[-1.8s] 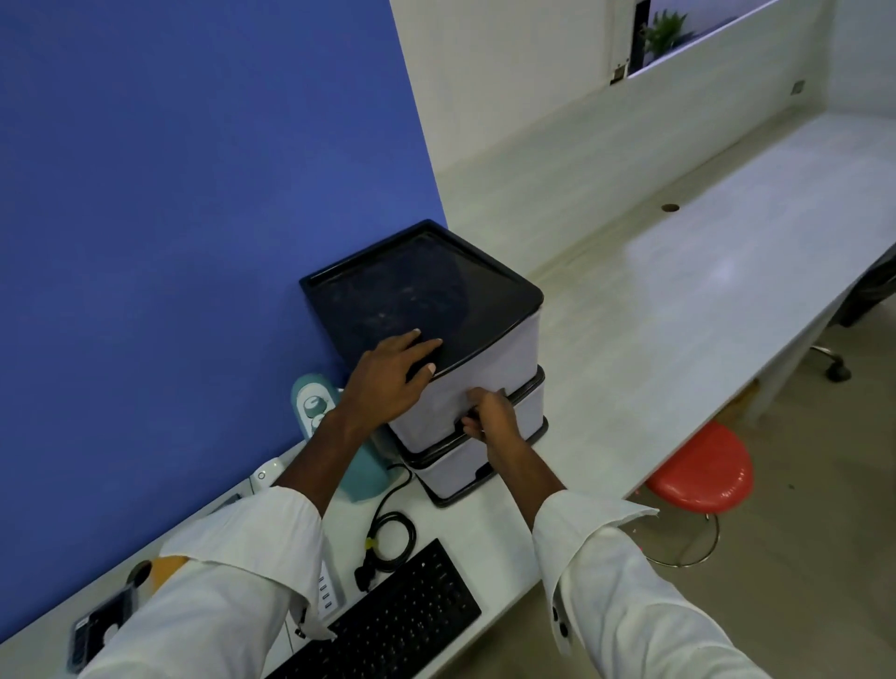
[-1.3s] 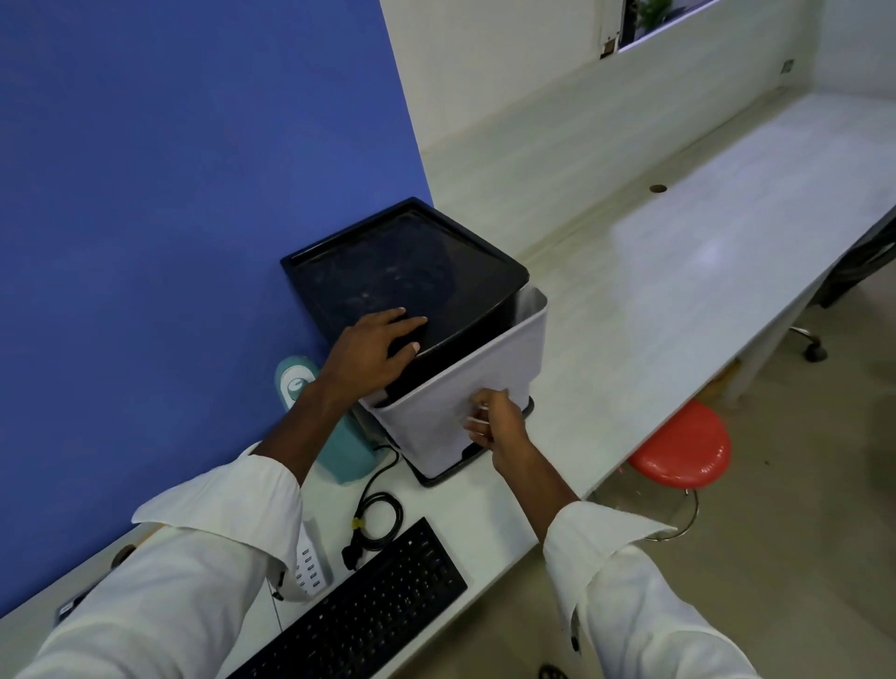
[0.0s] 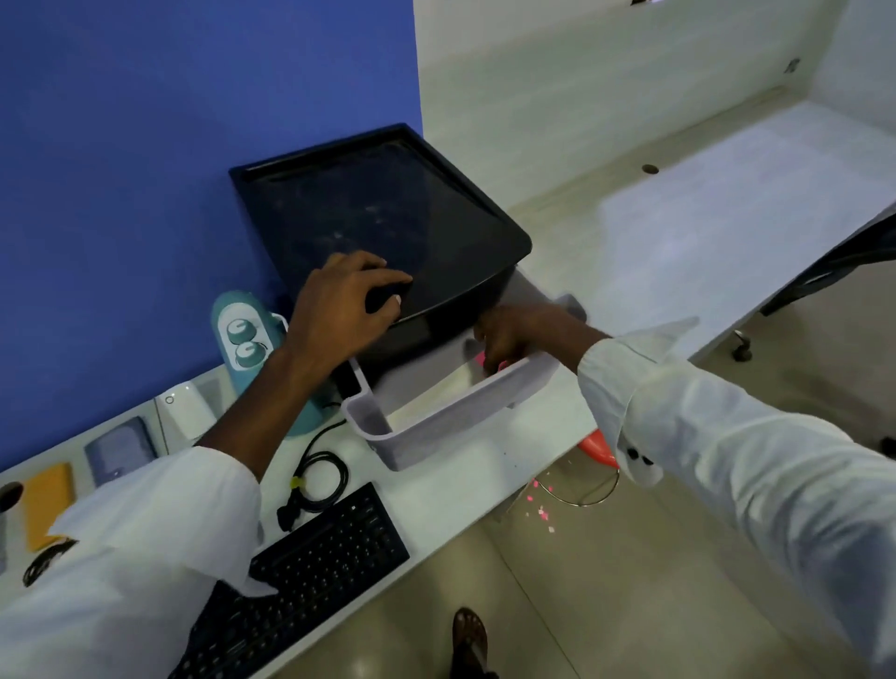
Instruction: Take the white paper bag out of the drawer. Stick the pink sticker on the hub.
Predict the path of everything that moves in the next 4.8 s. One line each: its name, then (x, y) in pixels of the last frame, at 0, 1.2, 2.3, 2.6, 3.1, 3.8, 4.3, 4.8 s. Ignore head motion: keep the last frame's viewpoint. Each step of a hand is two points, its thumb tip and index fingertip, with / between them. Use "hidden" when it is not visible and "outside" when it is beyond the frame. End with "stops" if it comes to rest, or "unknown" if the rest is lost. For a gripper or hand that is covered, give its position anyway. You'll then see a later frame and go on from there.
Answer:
gray plastic drawer: (455, 388) (455, 388) (455, 388) (455, 388) (457, 370) (420, 329) (350, 272) (350, 272)
white paper sheet with pink stickers: (441, 393) (433, 398) (479, 349) (459, 319) (352, 324) (308, 333) (247, 362) (52, 583)
left hand: (397, 297)/(405, 275) (417, 312)/(407, 271) (421, 255)/(442, 286) (448, 328)/(446, 297) (356, 325)/(343, 304) (319, 320)/(306, 300) (259, 362)/(257, 336) (68, 566)/(76, 542)
right hand: (482, 375)/(474, 350) (440, 431)/(413, 400) (480, 316)/(479, 305) (500, 274)/(512, 242) (445, 432)/(480, 398) (386, 371)/(428, 325) (331, 397)/(339, 382) (124, 527)/(122, 537)

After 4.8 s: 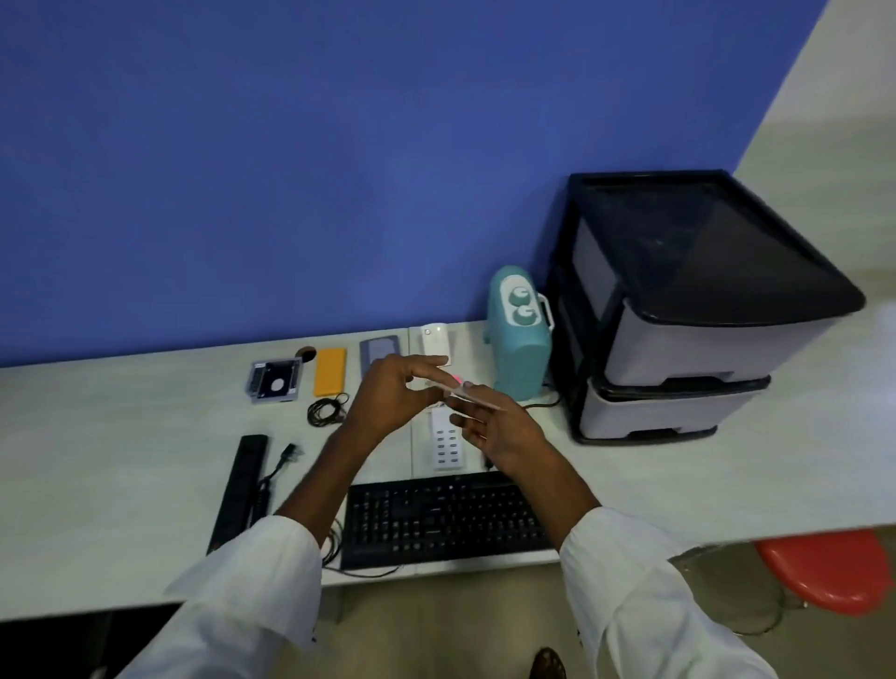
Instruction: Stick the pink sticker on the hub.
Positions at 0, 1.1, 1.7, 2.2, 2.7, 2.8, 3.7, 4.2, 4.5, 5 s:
white paper sheet with pink stickers: (459, 392) (385, 447) (393, 448) (387, 444) (388, 452) (392, 453) (397, 444) stops
white USB hub: (447, 438) (447, 438) (447, 438) (447, 438) (447, 438) (447, 438) (448, 428) (435, 420) (430, 424) (430, 430)
small pink sticker: hidden (394, 414) (396, 416) (394, 412) (403, 410) (407, 411) (470, 427) (451, 413) (435, 416) (435, 422)
small pink sticker: hidden (373, 417) (376, 423) (376, 418) (374, 423) (381, 423) (391, 420) stops
left hand: (441, 393)/(453, 379) (377, 428)/(375, 423) (385, 423)/(387, 423) (387, 420)/(390, 418) (385, 421)/(383, 418) (386, 422)/(382, 415) (468, 435)/(432, 402) (435, 412)/(446, 405) (423, 419)/(439, 411) (424, 423)/(439, 415)
right hand: (464, 388)/(452, 396) (398, 424)/(403, 415) (394, 421)/(398, 413) (387, 414)/(397, 414) (406, 412)/(404, 410) (410, 415)/(408, 412) (473, 430)/(473, 425) (455, 414)/(456, 413) (438, 417)/(440, 416) (437, 415)/(454, 418)

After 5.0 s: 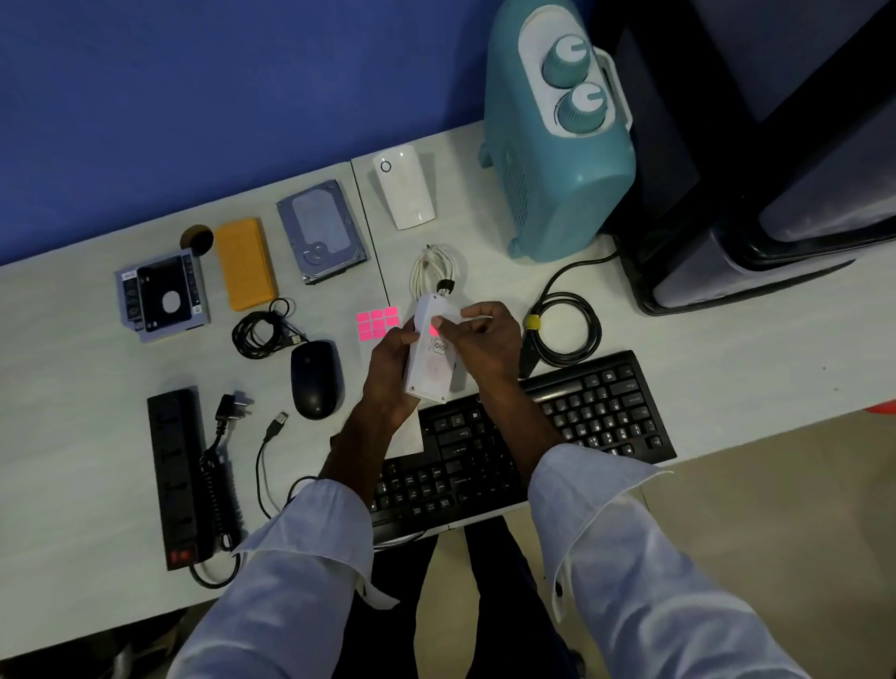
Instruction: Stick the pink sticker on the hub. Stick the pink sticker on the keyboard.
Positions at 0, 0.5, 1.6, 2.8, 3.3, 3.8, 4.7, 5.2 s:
white USB hub: (431, 347) (455, 326) stops
small pink sticker: (379, 333) (379, 333) (377, 335) (375, 329) (378, 334) (394, 336) (515, 458) (553, 490)
small pink sticker: (365, 336) (365, 336) (363, 336) (361, 330) (367, 333) (378, 316) stops
left hand: (420, 339)/(439, 315) (472, 327)/(444, 289) (383, 351)/(350, 312) (367, 335)/(365, 326) (367, 335)/(371, 326) (347, 327)/(338, 310) (512, 521)/(490, 408) (504, 508)/(513, 395)
right hand: (437, 321)/(464, 316) (475, 334)/(481, 323) (389, 354)/(391, 336) (376, 348)/(378, 327) (383, 332)/(386, 331) (401, 343)/(394, 333) (521, 466)/(518, 459) (549, 497)/(551, 489)

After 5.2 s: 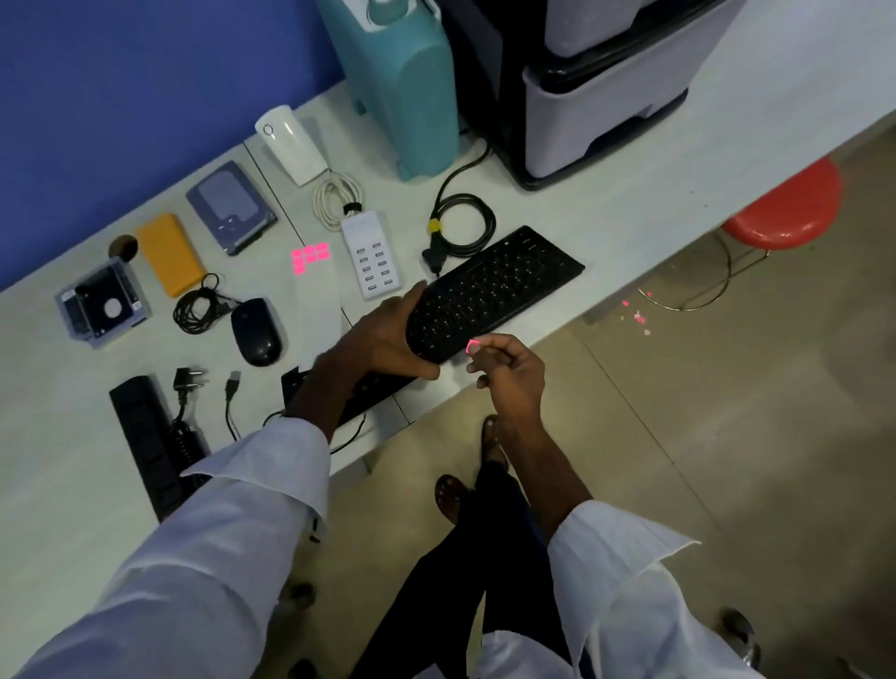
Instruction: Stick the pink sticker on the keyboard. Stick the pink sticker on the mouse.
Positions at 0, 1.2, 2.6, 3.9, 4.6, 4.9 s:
white paper sheet with pink stickers: (321, 301) (321, 301) (321, 301) (321, 301) (296, 259) (296, 258)
black keyboard: (437, 325) (410, 277) (434, 330) (439, 338) stops
small pink sticker: (473, 343) (446, 263) hidden hidden hidden hidden
small pink sticker: (300, 270) (300, 270) (300, 270) (300, 270) (284, 232) (288, 231)
left hand: (437, 372)/(424, 282) (384, 303)/(392, 299) (439, 383)/(431, 295) (327, 318)/(312, 296) (316, 256)/(276, 243) (313, 253)/(292, 249)
right hand: (473, 350)/(473, 345) (442, 273)/(445, 268) (515, 337)/(508, 325) (353, 296)/(349, 292) (317, 249)/(311, 233) (313, 243)/(310, 229)

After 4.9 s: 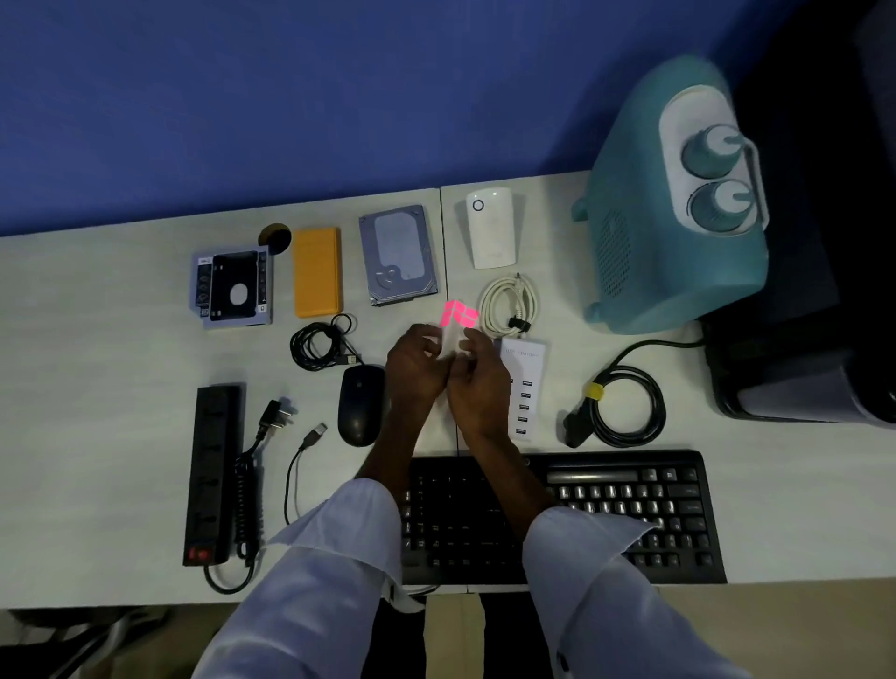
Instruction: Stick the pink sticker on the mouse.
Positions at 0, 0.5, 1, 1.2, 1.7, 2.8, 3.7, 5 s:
white paper sheet with pink stickers: (444, 367) (426, 375) (419, 380) stops
black computer mouse: (361, 405) (361, 405) (361, 405) (361, 405) (361, 405) (324, 407) (323, 413) (317, 415)
small pink sticker: (445, 322) (439, 320) (442, 327) (443, 329) (426, 355) (326, 388) (335, 388) (339, 386)
left hand: (458, 355)/(438, 335) (428, 336)/(432, 328) (431, 343)/(435, 332) (429, 344)/(434, 336) (401, 352)/(390, 337) (308, 400)/(337, 389) (318, 401)/(344, 389) (320, 400)/(348, 388)
right hand: (467, 354)/(468, 331) (445, 343)/(454, 325) (439, 330)/(448, 327) (441, 329)/(445, 330) (429, 364)/(423, 355) (335, 392)/(337, 385) stops

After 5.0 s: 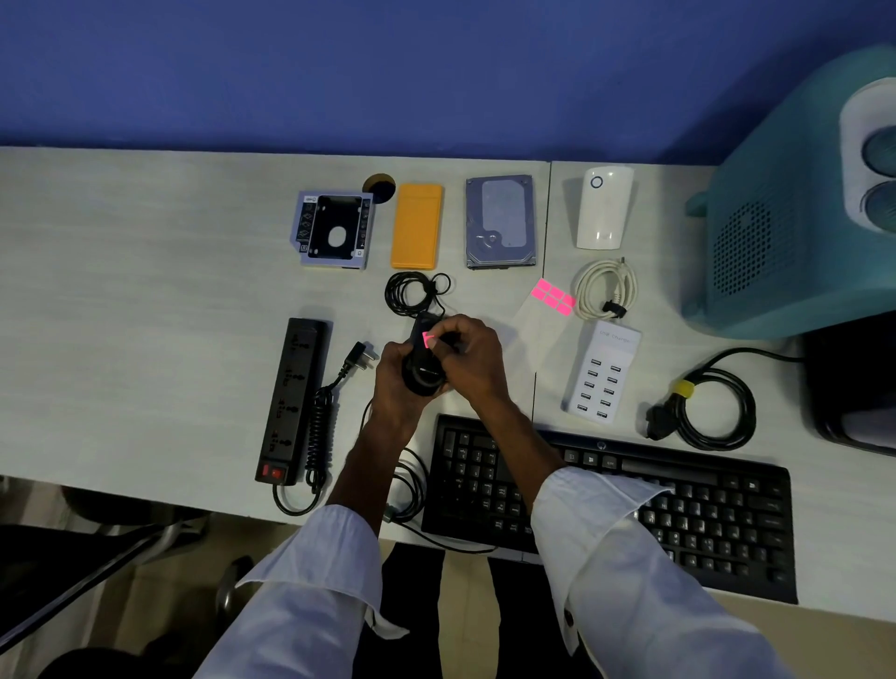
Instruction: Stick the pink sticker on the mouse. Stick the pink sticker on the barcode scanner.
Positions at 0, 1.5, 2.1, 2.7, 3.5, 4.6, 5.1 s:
white paper sheet with pink stickers: (533, 336) (533, 336) (560, 340) (543, 352) (550, 357) (541, 365) (540, 367)
black computer mouse: (426, 356) (493, 321) (517, 337) stops
left hand: (412, 347)/(441, 340) (481, 338)/(456, 294) (543, 325)/(532, 284) (545, 305)/(551, 274) (526, 309)/(530, 313) (517, 314)/(517, 314) (522, 322)/(524, 312)
right hand: (432, 341)/(431, 336) (511, 345)/(525, 324) (549, 334)/(551, 326) (542, 352)/(565, 323) (526, 324)/(537, 309) (527, 331)/(533, 321) (525, 334)/(536, 328)

